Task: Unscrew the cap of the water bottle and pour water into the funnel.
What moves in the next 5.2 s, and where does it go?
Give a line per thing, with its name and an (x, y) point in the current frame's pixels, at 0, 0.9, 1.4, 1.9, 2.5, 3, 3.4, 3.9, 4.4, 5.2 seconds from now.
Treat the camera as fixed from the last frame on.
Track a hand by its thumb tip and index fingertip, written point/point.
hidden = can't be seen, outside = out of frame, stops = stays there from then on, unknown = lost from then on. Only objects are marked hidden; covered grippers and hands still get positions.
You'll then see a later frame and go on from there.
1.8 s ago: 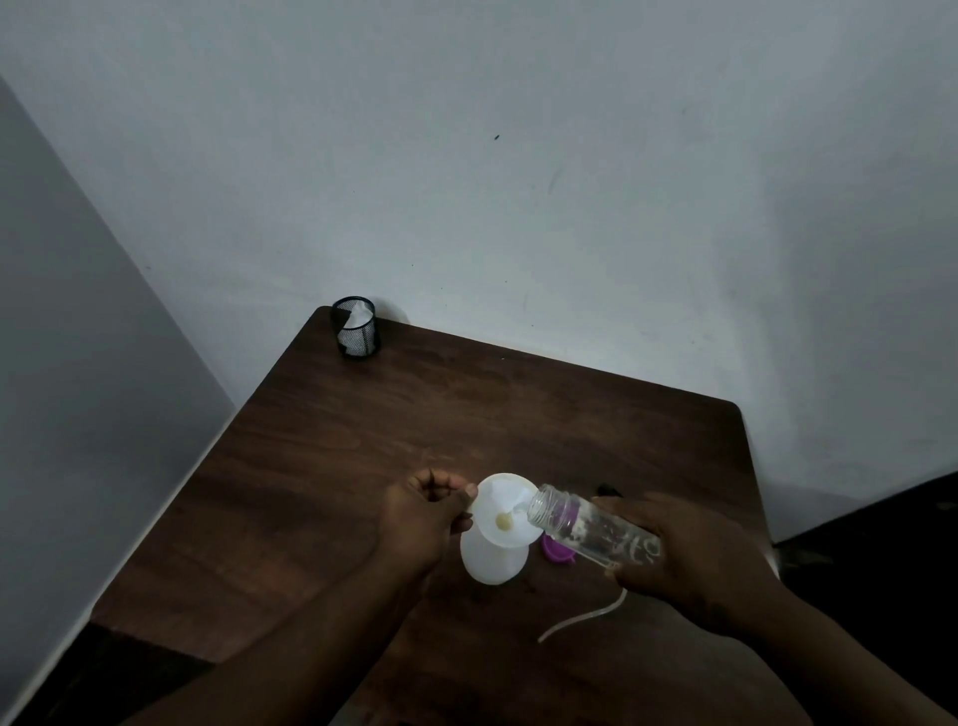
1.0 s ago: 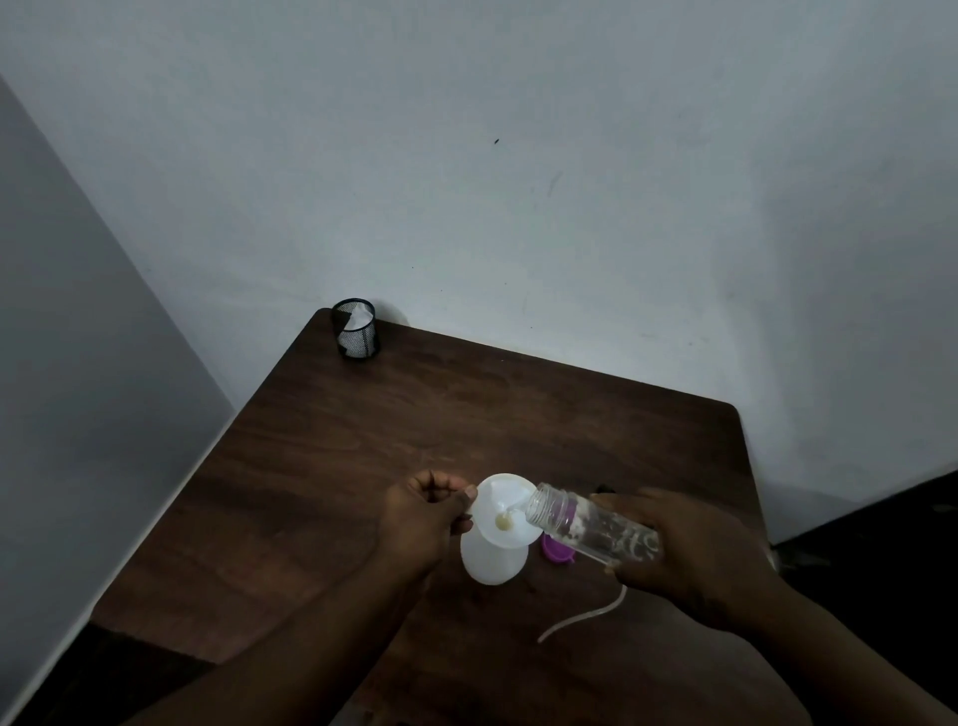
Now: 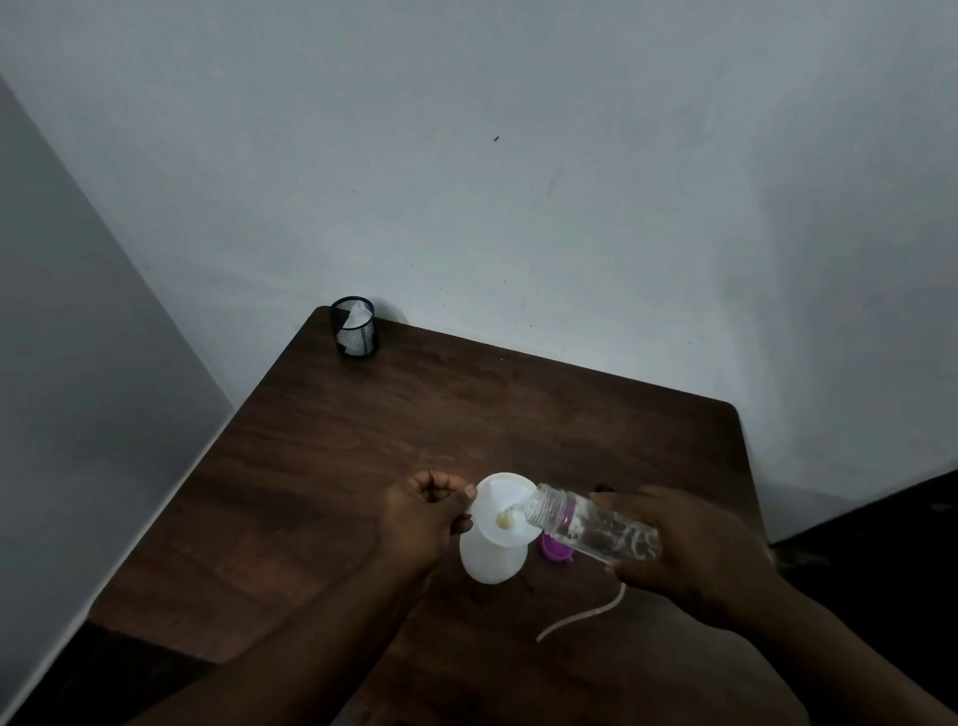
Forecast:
clear water bottle: (593, 527) (591, 526) (592, 525) (593, 523) (593, 524) (592, 522) (593, 522) (590, 523) (605, 535) (621, 570)
white plastic funnel: (506, 509) (503, 511) (504, 511) (505, 512) (503, 511) (504, 512) (504, 511) (503, 511) (509, 510) (565, 505)
left hand: (471, 494)/(466, 494) (470, 494)/(463, 495) (468, 495)/(463, 494) (471, 495)/(465, 495) (469, 494)/(464, 495) (469, 495)/(463, 497) (468, 496)/(462, 499) (466, 495)/(462, 498) (467, 487)/(459, 491) (649, 606)/(629, 545)
right hand: (606, 567)/(595, 489) (603, 566)/(589, 488) (605, 566)/(591, 489) (608, 569)/(594, 486) (608, 564)/(594, 485) (607, 564)/(591, 485) (606, 562)/(591, 484) (600, 565)/(590, 487) (593, 553)/(596, 495) (605, 612)/(622, 538)

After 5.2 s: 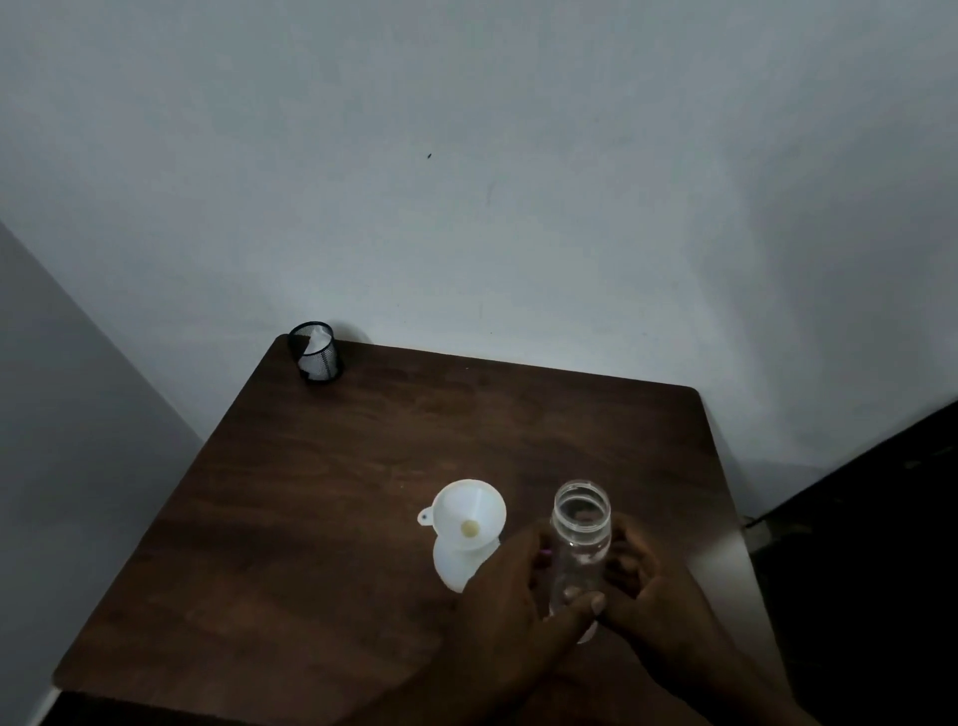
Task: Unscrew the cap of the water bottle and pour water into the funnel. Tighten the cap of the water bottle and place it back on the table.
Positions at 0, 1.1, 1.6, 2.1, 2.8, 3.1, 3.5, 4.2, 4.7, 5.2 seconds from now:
clear water bottle: (578, 563) (531, 598) (571, 556) (578, 532) (582, 483) (578, 469) (566, 455) (550, 441) stops
purple bottle cap: hidden hidden (586, 440) (605, 451) (622, 407) (612, 392) (593, 373) (577, 363) stops
left hand: (603, 595)/(581, 538) (559, 622)/(527, 557) (593, 581)/(575, 521) (598, 540)/(588, 495) (613, 484)/(602, 432) (609, 469)/(596, 410) (596, 451)/(582, 395) (578, 435)/(566, 385) (577, 438)/(564, 388) (578, 442)/(563, 394)
right hand: (567, 606)/(581, 532) (527, 543)/(526, 541) (592, 450)/(612, 443) (615, 478)/(606, 420) (627, 430)/(618, 369) (632, 411)/(608, 351) (605, 392)/(609, 330) (579, 390)/(594, 302) (588, 393)/(586, 311) (582, 396)/(590, 311)

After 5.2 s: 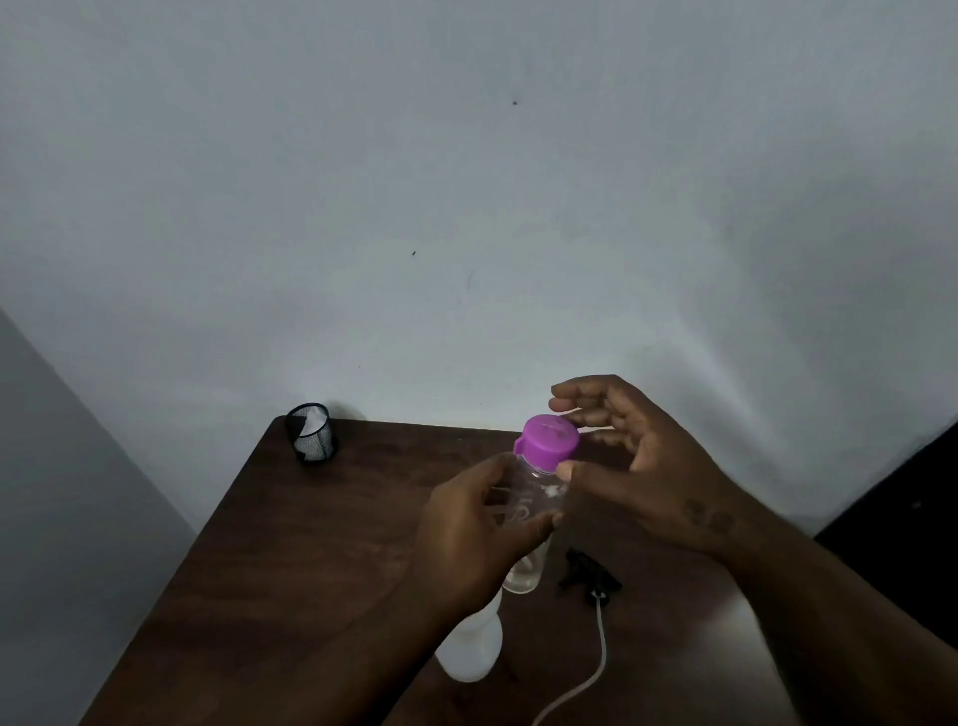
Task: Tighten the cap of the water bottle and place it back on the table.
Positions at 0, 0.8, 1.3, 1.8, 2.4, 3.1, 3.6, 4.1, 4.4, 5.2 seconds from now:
clear water bottle: (533, 518) (531, 515) (527, 514) (523, 509) (531, 510) (519, 499) (500, 478) (451, 438) (429, 417) (407, 420)
purple bottle cap: (548, 442) (545, 440) (540, 439) (533, 434) (546, 435) (528, 423) (500, 407) (449, 382) (423, 371) (404, 381)
left hand: (559, 513)/(542, 468) (556, 507)/(541, 460) (552, 506)/(537, 458) (548, 500)/(530, 456) (557, 502)/(538, 448) (540, 492)/(525, 445) (515, 472)/(501, 434) (462, 431)/(453, 399) (434, 414)/(420, 386) (399, 412)/(400, 392)
right hand: (556, 471)/(557, 394) (544, 472)/(549, 394) (545, 472)/(542, 399) (547, 469)/(554, 408) (572, 467)/(539, 399) (506, 454)/(517, 393) (477, 438)/(499, 375) (453, 431)/(458, 377) (427, 409)/(434, 369) (401, 407)/(412, 383)

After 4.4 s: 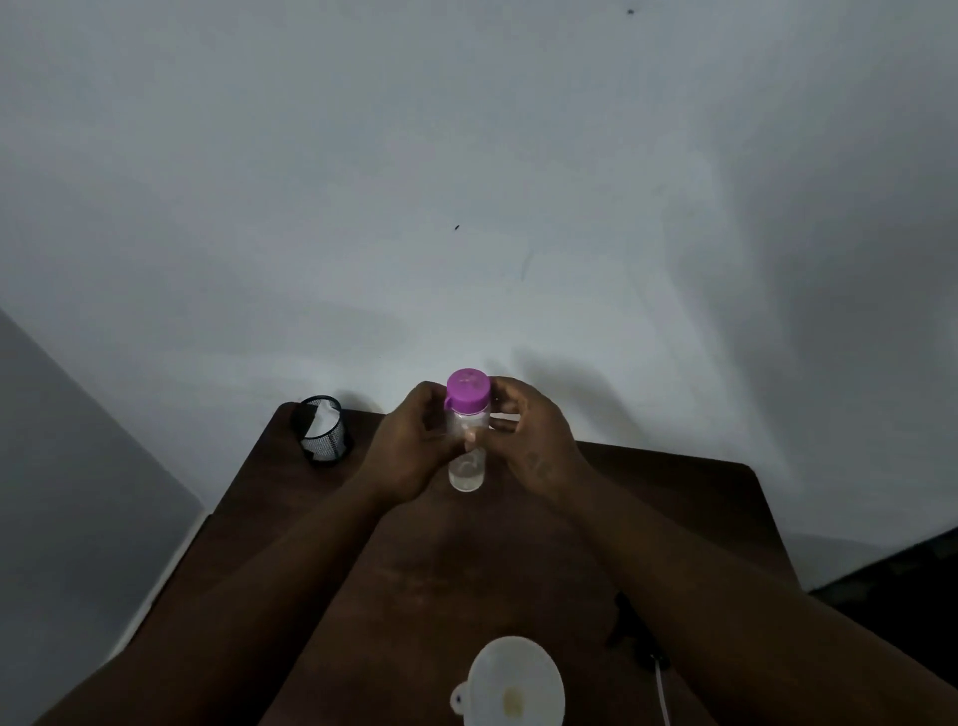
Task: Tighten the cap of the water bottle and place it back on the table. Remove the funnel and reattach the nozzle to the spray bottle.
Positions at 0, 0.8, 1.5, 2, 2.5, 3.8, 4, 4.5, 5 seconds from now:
clear water bottle: (467, 440) (435, 428) stops
purple bottle cap: (467, 391) (435, 384) stops
white plastic funnel: (515, 684) (515, 684) (515, 684) (515, 684) (508, 675) (526, 578) (531, 532) (526, 468) (519, 466)
left hand: (478, 443)/(459, 404) (425, 419)/(428, 394) (408, 499)/(422, 467) unknown
right hand: (469, 438)/(479, 384) (430, 417)/(442, 385) (458, 477)/(465, 434) (559, 644)/(538, 602) (551, 704)/(533, 669) (568, 594)/(569, 564) (570, 536)/(577, 527) (545, 479)/(552, 465) (531, 481)/(539, 468)

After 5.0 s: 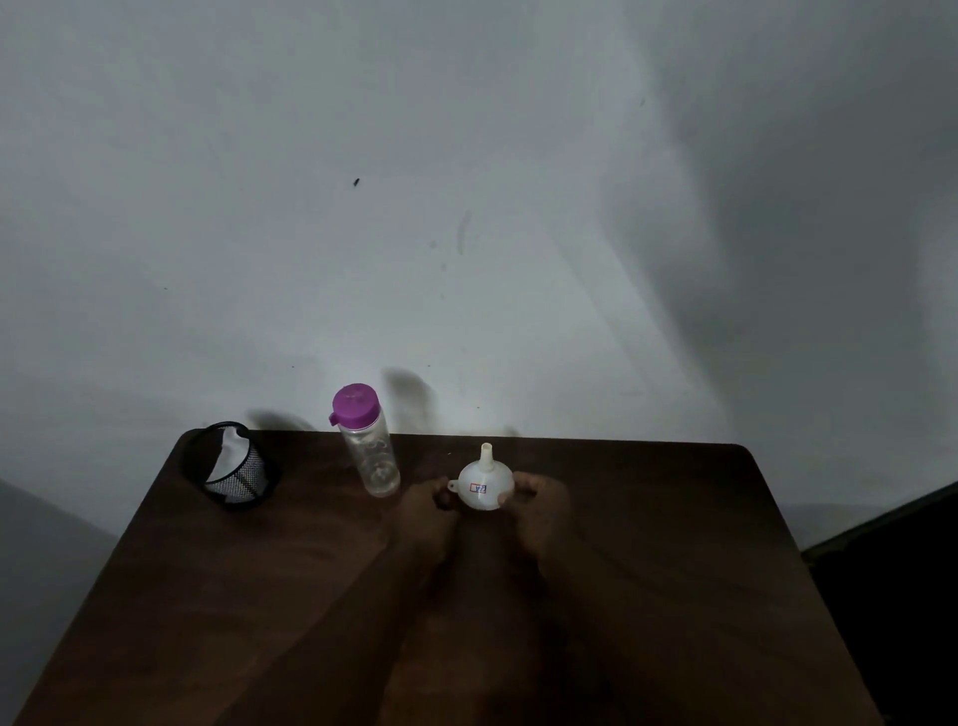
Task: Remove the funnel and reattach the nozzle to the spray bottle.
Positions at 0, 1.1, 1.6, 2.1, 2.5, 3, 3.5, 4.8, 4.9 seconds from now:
black spray nozzle with tube: (658, 686) (658, 686) (652, 672) (646, 658) (696, 581) (656, 567) (631, 581) outside outside
left hand: (444, 525)/(465, 495) (453, 579)/(461, 555) (456, 672)/(472, 616) (444, 713)/(461, 660) outside/(460, 707) outside outside outside outside
right hand: (501, 501)/(509, 481) (628, 600)/(630, 581) unknown

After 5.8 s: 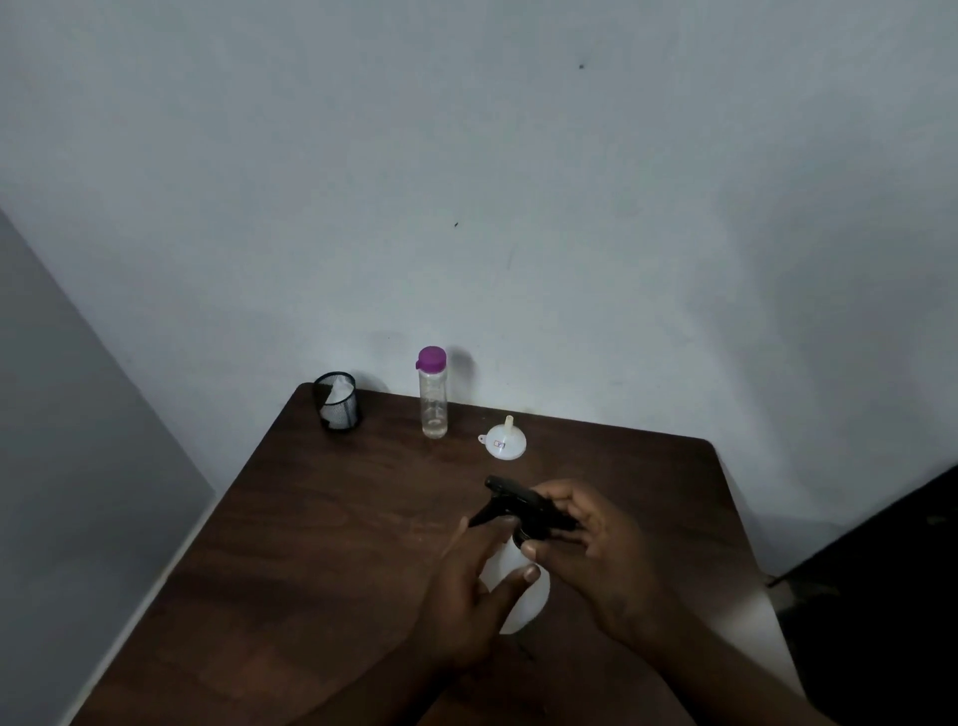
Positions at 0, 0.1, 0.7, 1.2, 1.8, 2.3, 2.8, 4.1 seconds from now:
black spray nozzle with tube: (525, 507) (532, 499) (555, 479) (568, 483) (563, 464) (560, 465) (561, 468) (562, 473)
white spray bottle: (515, 588) (522, 585) (549, 573) (555, 573) (556, 558) (555, 557) (557, 560) (557, 568)
left hand: (531, 556)/(525, 520) (537, 553)/(537, 513) (567, 536)/(557, 496) (570, 531)/(559, 488) (573, 518)/(575, 479) (570, 514)/(570, 476) (575, 519)/(574, 478) (579, 525)/(572, 494)
right hand: (530, 550)/(530, 501) (535, 543)/(541, 497) (561, 528)/(570, 492) (575, 530)/(575, 497) (565, 517)/(571, 478) (560, 517)/(574, 483) (560, 519)/(574, 485) (564, 524)/(569, 495)

